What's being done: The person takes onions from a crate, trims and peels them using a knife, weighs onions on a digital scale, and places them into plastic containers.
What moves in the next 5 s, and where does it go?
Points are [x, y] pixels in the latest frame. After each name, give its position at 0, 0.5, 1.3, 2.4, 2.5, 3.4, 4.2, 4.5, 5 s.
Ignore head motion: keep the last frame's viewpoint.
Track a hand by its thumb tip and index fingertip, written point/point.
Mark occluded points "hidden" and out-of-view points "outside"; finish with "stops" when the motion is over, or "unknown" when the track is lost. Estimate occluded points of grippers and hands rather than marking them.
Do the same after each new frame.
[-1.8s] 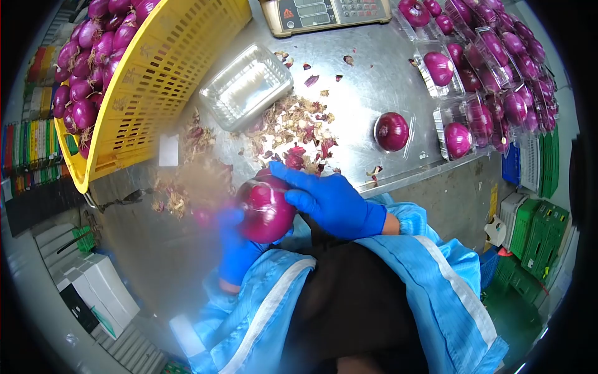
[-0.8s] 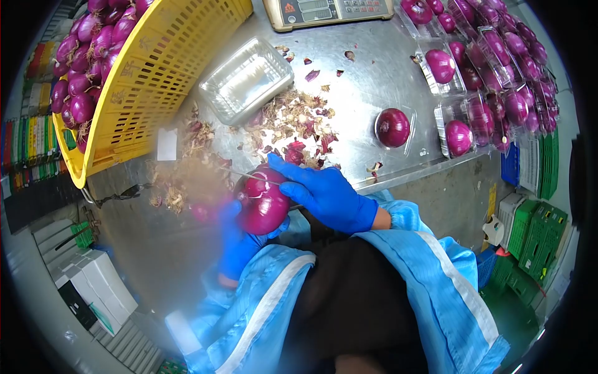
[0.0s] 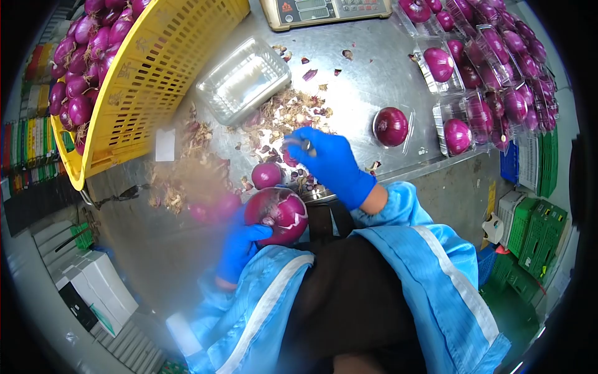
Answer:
knife: [301, 144] [292, 195] [272, 180] [291, 199] [294, 196] [299, 191] [269, 183] [262, 182] [270, 182]
large red onion: [276, 216] [249, 200] [264, 207] [247, 189] [247, 191] [252, 197] [266, 211] [270, 213] [257, 195]
left hand: [263, 225]/[265, 193] [241, 203]/[246, 180] [257, 212]/[252, 184] [232, 196]/[235, 178] [234, 195]/[238, 178] [247, 198]/[254, 176] [261, 206]/[259, 189] [272, 214]/[264, 193] [262, 201]/[248, 171]
right hand: [285, 165]/[284, 136] [312, 199]/[319, 182] [286, 198]/[284, 177] [313, 204]/[315, 179] [317, 202]/[320, 179] [317, 196]/[327, 180] [287, 205]/[277, 178] [291, 189]/[290, 177] [286, 193]/[282, 176]

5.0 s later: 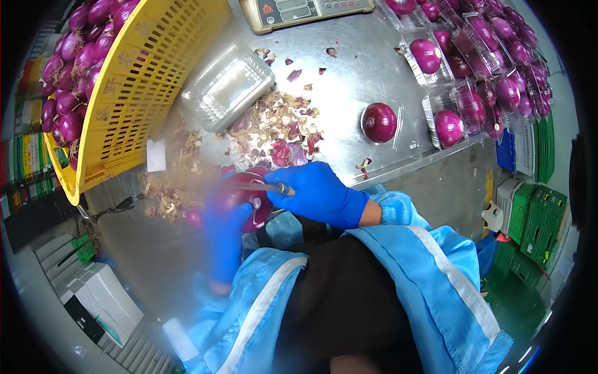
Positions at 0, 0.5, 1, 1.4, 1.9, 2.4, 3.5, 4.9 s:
knife: [257, 187] [280, 175] [275, 146] [289, 167] [257, 219] [261, 205] [295, 165] [265, 179]
large red onion: [245, 201] [292, 235] [251, 200] [246, 205] [265, 220] [269, 223] [259, 213] [257, 206]
left hand: [250, 207]/[235, 178] [297, 247]/[279, 199] [233, 215]/[243, 182] [238, 217]/[243, 182] [261, 224]/[254, 202] [271, 224]/[263, 199] [238, 221]/[249, 191] [254, 213]/[254, 190]
right hand: [273, 197]/[269, 180] [284, 189]/[280, 185] [276, 180]/[268, 160] [275, 182]/[267, 153] [291, 215]/[294, 209] [287, 206]/[288, 197] [296, 177]/[287, 158] [275, 184]/[277, 173]

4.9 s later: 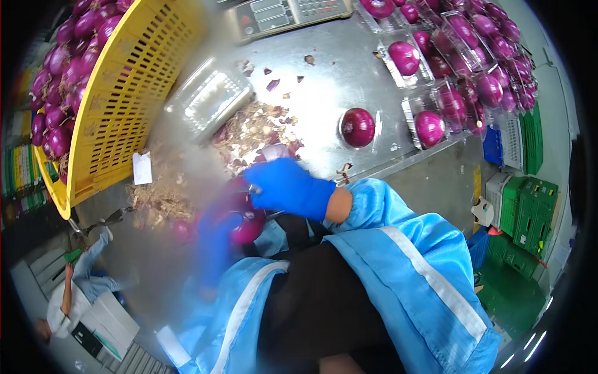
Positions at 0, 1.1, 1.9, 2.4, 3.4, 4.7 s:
knife: [246, 189] [233, 212] [259, 179] [260, 157] [298, 172] [419, 124]
large red onion: [239, 215] [251, 230] [225, 197] [237, 222] [268, 216] [360, 94]
dark red onion: [357, 127] [357, 127] [357, 127] [357, 127] [357, 127] [398, 114]
clear plastic tray: [361, 131] [361, 131] [361, 131] [361, 131] [361, 131] [381, 108]
left hand: [236, 222]/[235, 199] [248, 228]/[241, 208] [221, 222]/[214, 188] [263, 241]/[216, 186] [295, 242]/[244, 184] [316, 101]/[319, 79]
right hand: [255, 193]/[257, 182] [259, 212]/[253, 201] [240, 206]/[231, 170] [250, 164]/[253, 139] [287, 177]/[286, 158] [400, 136]/[403, 135]

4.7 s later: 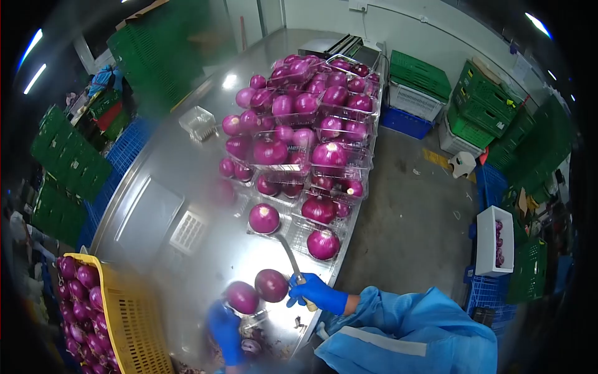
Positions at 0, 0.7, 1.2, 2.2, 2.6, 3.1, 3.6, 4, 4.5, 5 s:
knife: [295, 268] [314, 92] [316, 97] [217, 292] [276, 271] [265, 303] [215, 330] outside [236, 368] outside
large red onion: [241, 297] [281, 79] [280, 80] hidden hidden hidden hidden hidden hidden hidden
dark red onion: [271, 285] [303, 79] [304, 81] hidden hidden hidden hidden hidden hidden hidden
clear plastic tray: [258, 294] [292, 82] [291, 86] hidden hidden hidden hidden hidden hidden hidden
clear plastic tray: hidden hidden hidden [225, 341] [283, 304] [264, 301] stops
small dark red onion: hidden hidden hidden hidden hidden [67, 317] [70, 329] outside outside outside
left hand: [231, 313]/[221, 300] [227, 310]/[221, 299] [204, 334]/[183, 326] [220, 354]/[218, 350] outside/[150, 363] [69, 319]/[57, 319] [74, 330]/[62, 322] outside outside outside
right hand: [289, 291]/[291, 287] [308, 80]/[308, 81] [311, 79]/[310, 80] [226, 317]/[226, 292] [281, 290]/[282, 283] [271, 311]/[266, 295] [225, 342]/[215, 330] outside/[206, 371] [247, 371]/[245, 362] outside

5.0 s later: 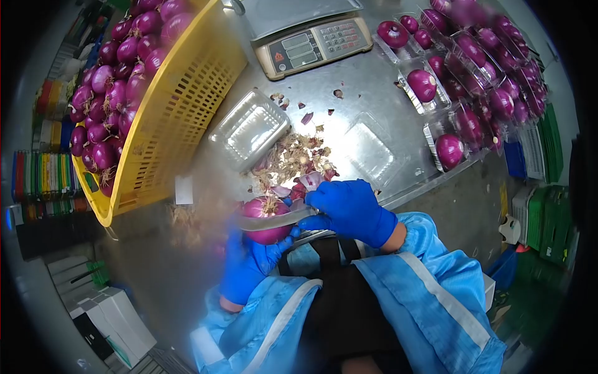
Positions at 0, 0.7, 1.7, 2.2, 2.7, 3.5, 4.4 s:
knife: [285, 220] [294, 179] outside [332, 45] [288, 183] [261, 198] [267, 226]
small dark red onion: [267, 220] [253, 210] [318, 5] stops
red onion: hidden hidden hidden hidden hidden [101, 153] [241, 226]
left hand: [232, 216]/[268, 204] [268, 221]/[235, 185] [121, 113]/[113, 98] [67, 98]/[58, 94] [44, 163]/[39, 160] [103, 158]/[95, 136] [237, 255]/[245, 193]
right hand: [302, 230]/[308, 204] [285, 204]/[282, 168] [315, 12]/outside [326, 68]/[323, 46] [293, 193]/[280, 169] [274, 208]/[258, 185] [287, 237]/[294, 214]

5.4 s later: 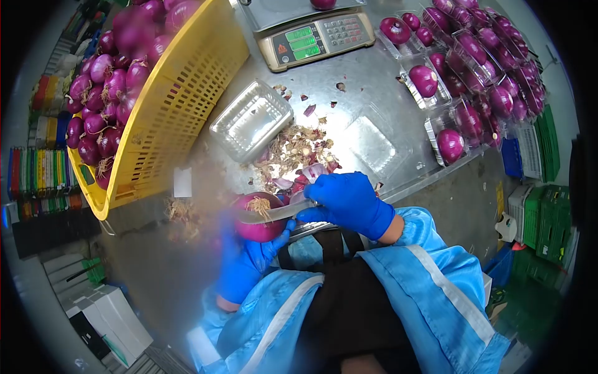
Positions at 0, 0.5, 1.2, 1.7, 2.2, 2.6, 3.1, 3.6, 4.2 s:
knife: [283, 212] [300, 199] [343, 119] [380, 126] [410, 133] [410, 148] [459, 141] [521, 83] [516, 82]
clear plastic tray: [370, 144] [370, 144] [370, 144] [370, 144] [370, 144] [370, 144] [418, 122] [495, 52] [492, 51]
small dark red onion: [323, 3] [323, 3] [323, 3] outside [394, 133] [388, 151] [429, 126] [505, 61] [504, 60]
red onion: [259, 217] [241, 216] [276, 181] [348, 110] [368, 125] [366, 138] [412, 111] [491, 41] [484, 38]
left hand: [221, 211]/[261, 200] [208, 215]/[240, 197] [265, 177]/[272, 163] [361, 130]/[339, 87] [373, 141]/[370, 103] [354, 139]/[354, 114] [394, 104]/[392, 94] [389, 137]/[388, 121] [306, 149]/[306, 131]
right hand: [299, 221]/[304, 199] [316, 208]/[321, 197] [337, 120]/[340, 91] [312, 5]/outside [391, 139]/[406, 106] [401, 162]/[419, 146] [447, 145]/[448, 143] [512, 72]/[510, 72] [515, 64]/[513, 68]

